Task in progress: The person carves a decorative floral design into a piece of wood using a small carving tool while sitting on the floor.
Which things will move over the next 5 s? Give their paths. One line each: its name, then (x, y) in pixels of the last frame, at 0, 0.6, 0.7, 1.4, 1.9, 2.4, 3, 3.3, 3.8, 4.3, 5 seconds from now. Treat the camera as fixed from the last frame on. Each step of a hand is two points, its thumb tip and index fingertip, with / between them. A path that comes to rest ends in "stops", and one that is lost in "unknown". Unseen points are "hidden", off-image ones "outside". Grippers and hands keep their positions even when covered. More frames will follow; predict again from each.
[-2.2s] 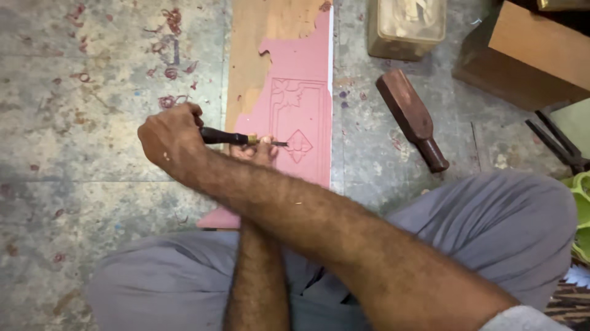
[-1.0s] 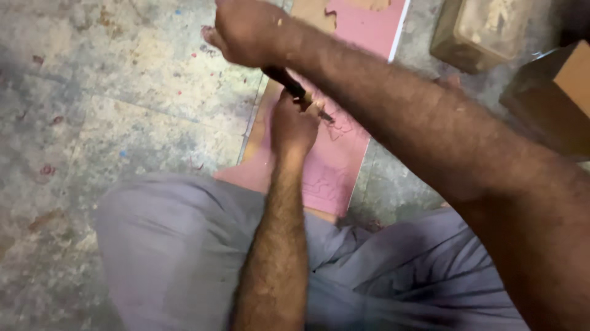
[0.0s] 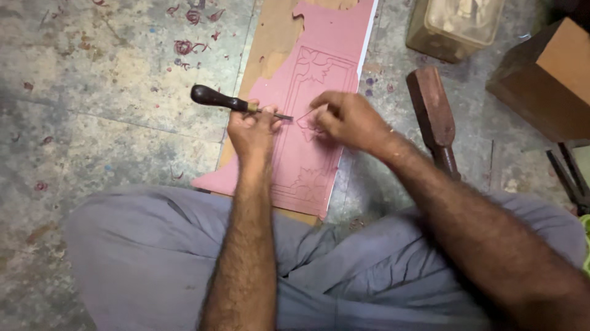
black-handled carving chisel: (242, 106) (252, 110) (251, 111) (257, 107) (268, 102) (263, 100) (250, 105) (246, 101) (249, 105) (252, 106) (254, 118)
left hand: (270, 108)/(255, 101) (280, 114)/(267, 108) (280, 115)/(267, 108) (286, 109)/(274, 109) (292, 116)/(286, 106) (289, 110)/(281, 95) (276, 116)/(259, 101) (272, 115)/(259, 101) (275, 119)/(262, 102) (276, 120)/(262, 103) (274, 131)/(266, 127)
right hand: (321, 118)/(313, 113) (320, 95)/(319, 98) (321, 95)/(319, 97) (238, 100)/(209, 75) (249, 87)/(235, 64) (253, 76)/(234, 37) (246, 91)/(227, 55) (247, 77)/(239, 64) (243, 80)/(233, 74) (240, 95)/(241, 101) (242, 114)/(247, 116)

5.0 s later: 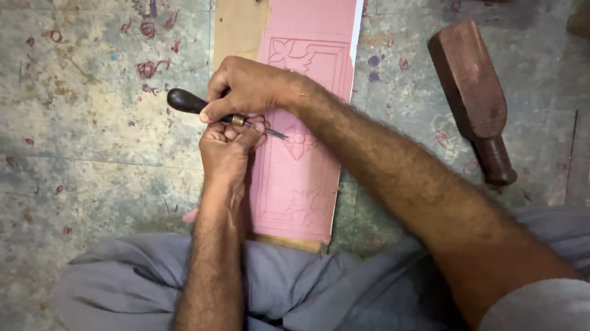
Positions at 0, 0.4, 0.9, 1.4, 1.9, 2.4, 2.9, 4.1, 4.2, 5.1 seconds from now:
black-handled carving chisel: (228, 118) (216, 109) (221, 101) (225, 111) (226, 135) (204, 114) (220, 104) (231, 135) (233, 139) (223, 104)
left hand: (259, 125)/(246, 124) (244, 114)/(232, 106) (247, 110)/(235, 100) (252, 117)/(237, 107) (256, 128)/(232, 117) (240, 114)/(221, 110) (253, 115)/(236, 101) (264, 127)/(247, 134) (265, 130)/(251, 128) (257, 113)/(241, 105)
right hand: (207, 119)/(220, 115) (202, 107)/(207, 108) (196, 95)/(202, 97) (205, 111)/(212, 108) (209, 145)/(212, 135) (205, 105)/(211, 112) (196, 87)/(199, 94) (220, 145)/(218, 133) (224, 148)/(223, 138) (192, 93)/(200, 95)

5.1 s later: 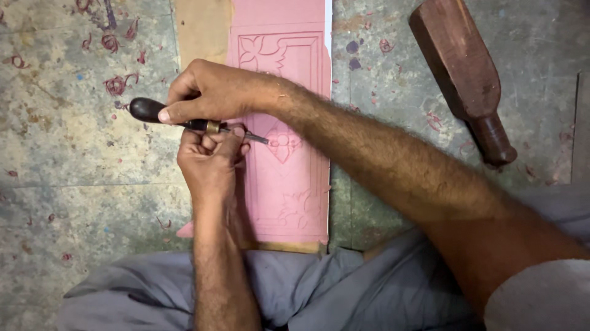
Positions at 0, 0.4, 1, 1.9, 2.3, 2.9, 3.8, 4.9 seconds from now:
black-handled carving chisel: (200, 124) (200, 113) (208, 138) (204, 147) (206, 146) (220, 166) (201, 134) (212, 140)
left hand: (237, 128)/(219, 121) (239, 125)/(220, 121) (242, 135)/(226, 136) (241, 142)/(219, 133) (242, 142)/(223, 141) (252, 151)/(235, 149) (242, 133)/(216, 117) (251, 137)/(232, 136)
right hand: (165, 119)/(176, 118) (173, 120)/(194, 118) (186, 149)/(196, 144) (179, 143)/(183, 145) (183, 157)/(192, 150) (211, 180)/(210, 171) (173, 134)/(178, 135) (196, 146)/(198, 140)

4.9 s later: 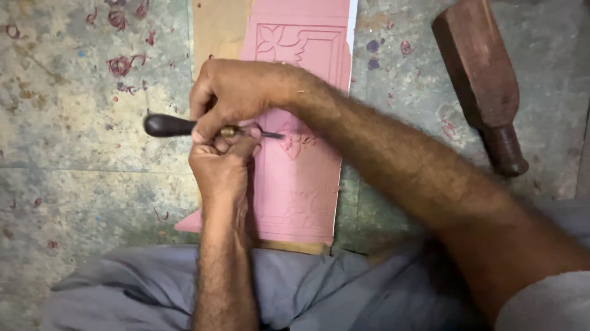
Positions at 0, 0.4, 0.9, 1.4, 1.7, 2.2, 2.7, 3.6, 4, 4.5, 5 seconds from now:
black-handled carving chisel: (215, 131) (207, 130) (208, 135) (214, 141) (212, 141) (243, 159) (178, 134) (216, 123) (232, 144) (221, 118) (224, 121)
left hand: (256, 131)/(236, 128) (246, 127)/(222, 120) (248, 132)/(228, 126) (252, 132)/(226, 124) (251, 133)/(223, 122) (272, 137)/(258, 148) (219, 118)/(198, 121) (263, 117)/(243, 109) (272, 127)/(263, 137) (266, 117)/(250, 111) (270, 118)/(252, 114)
right hand: (199, 136)/(200, 129) (192, 137)/(193, 133) (198, 142)/(198, 136) (203, 149)/(202, 143) (200, 150)/(196, 143) (232, 137)/(213, 129) (304, 148)/(286, 132) (180, 139)/(123, 111) (203, 165)/(153, 155) (185, 122)/(127, 85) (187, 130)/(141, 107)

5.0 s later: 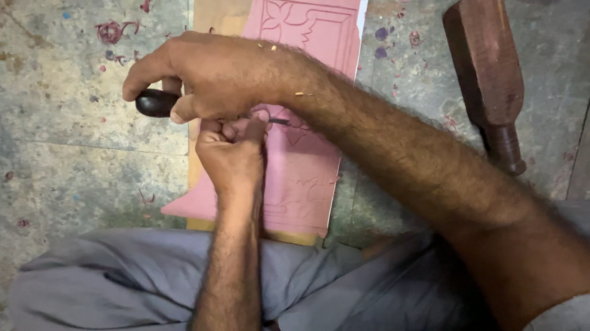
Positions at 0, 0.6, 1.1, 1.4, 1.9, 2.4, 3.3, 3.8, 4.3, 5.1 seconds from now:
black-handled carving chisel: (215, 112) (214, 115) (217, 122) (224, 128) (203, 107) (201, 102) (208, 88) (212, 78) (184, 75) (206, 79)
left hand: (265, 112)/(245, 106) (262, 114)/(239, 107) (262, 117)/(242, 113) (275, 118)/(262, 125) (255, 99)/(234, 93) (255, 103)/(234, 94) (258, 95)/(242, 90) (266, 90)/(246, 88) (250, 84)/(226, 62) (266, 88)/(245, 90)
right hand: (173, 120)/(121, 90) (186, 124)/(130, 96) (190, 137)/(129, 117) (214, 141)/(151, 130) (150, 112)/(94, 73) (168, 109)/(110, 82) (182, 88)/(118, 55) (187, 72)/(130, 35) (164, 85)/(84, 33) (179, 78)/(113, 38)

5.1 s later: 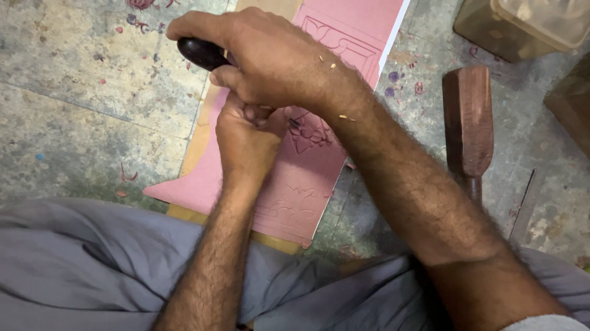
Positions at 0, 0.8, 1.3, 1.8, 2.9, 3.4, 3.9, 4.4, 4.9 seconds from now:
black-handled carving chisel: (242, 86) (237, 86) (222, 94) (222, 93) (284, 48) (455, 110) (434, 113) (390, 142) (317, 134)
left hand: (289, 109)/(271, 106) (286, 113)/(274, 90) (272, 101)/(251, 93) (273, 102)/(250, 89) (302, 88)/(290, 72) (284, 93)/(284, 80) (309, 115)/(298, 85) (293, 133)/(281, 123) (301, 159)/(308, 134)
right hand: (217, 79)/(172, 25) (207, 84)/(167, 26) (192, 87)/(134, 31) (194, 92)/(146, 48) (287, 44)/outside (465, 111)/(511, 98) (481, 133)/(464, 122) (418, 150)/(402, 139) (333, 107)/(343, 78)

